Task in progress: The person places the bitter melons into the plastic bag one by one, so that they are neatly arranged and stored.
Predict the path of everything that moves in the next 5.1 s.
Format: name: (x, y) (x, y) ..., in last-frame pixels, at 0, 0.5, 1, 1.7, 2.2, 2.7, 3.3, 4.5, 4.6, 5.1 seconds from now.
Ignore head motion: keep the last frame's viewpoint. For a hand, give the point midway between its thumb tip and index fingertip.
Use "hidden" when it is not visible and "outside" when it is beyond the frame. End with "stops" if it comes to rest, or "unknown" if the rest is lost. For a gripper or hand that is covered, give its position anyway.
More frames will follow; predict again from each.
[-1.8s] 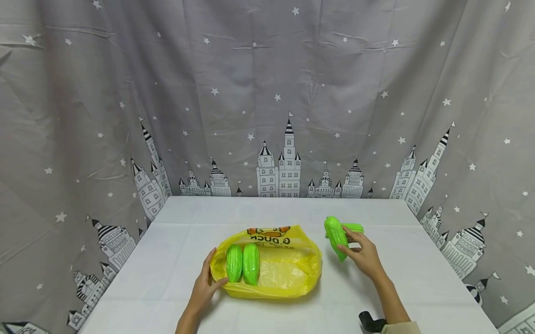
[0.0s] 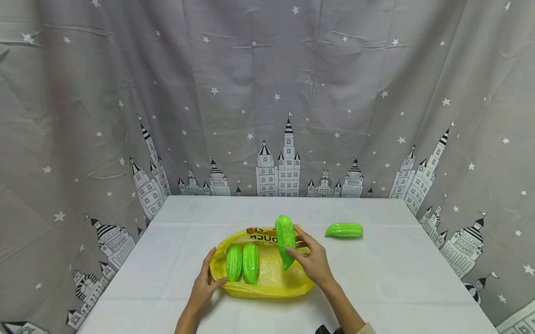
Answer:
green bitter melon: (286, 241) (279, 247) (275, 253) (270, 260) (266, 263) stops
right hand: (280, 237) (274, 242) (269, 246) (263, 252) (259, 255) (258, 256) (258, 257) (261, 254) (262, 252) (281, 224)

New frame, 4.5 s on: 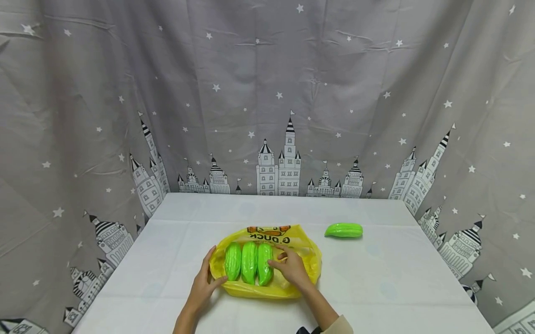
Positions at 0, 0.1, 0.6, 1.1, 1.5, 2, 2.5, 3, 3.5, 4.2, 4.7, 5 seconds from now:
right hand: (262, 253) (263, 251) (283, 224) (303, 218) (319, 212) (327, 217) (330, 226) (334, 231) (334, 233) (332, 232) (329, 223) (324, 219)

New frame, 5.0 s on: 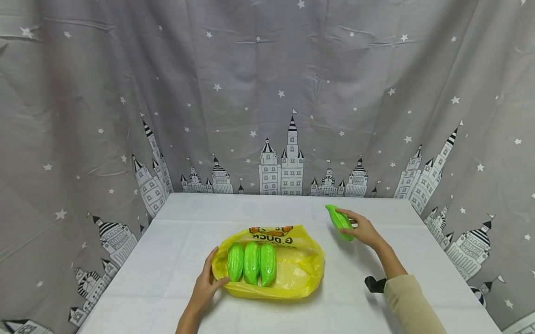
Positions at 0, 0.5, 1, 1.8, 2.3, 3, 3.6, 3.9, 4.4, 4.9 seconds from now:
green bitter melon: (341, 224) (334, 218) (324, 219) (300, 235) (287, 251) (286, 261) (285, 264) (284, 265) stops
right hand: (327, 219) (322, 212) (313, 215) (290, 231) (278, 247) (276, 256) (274, 257) stops

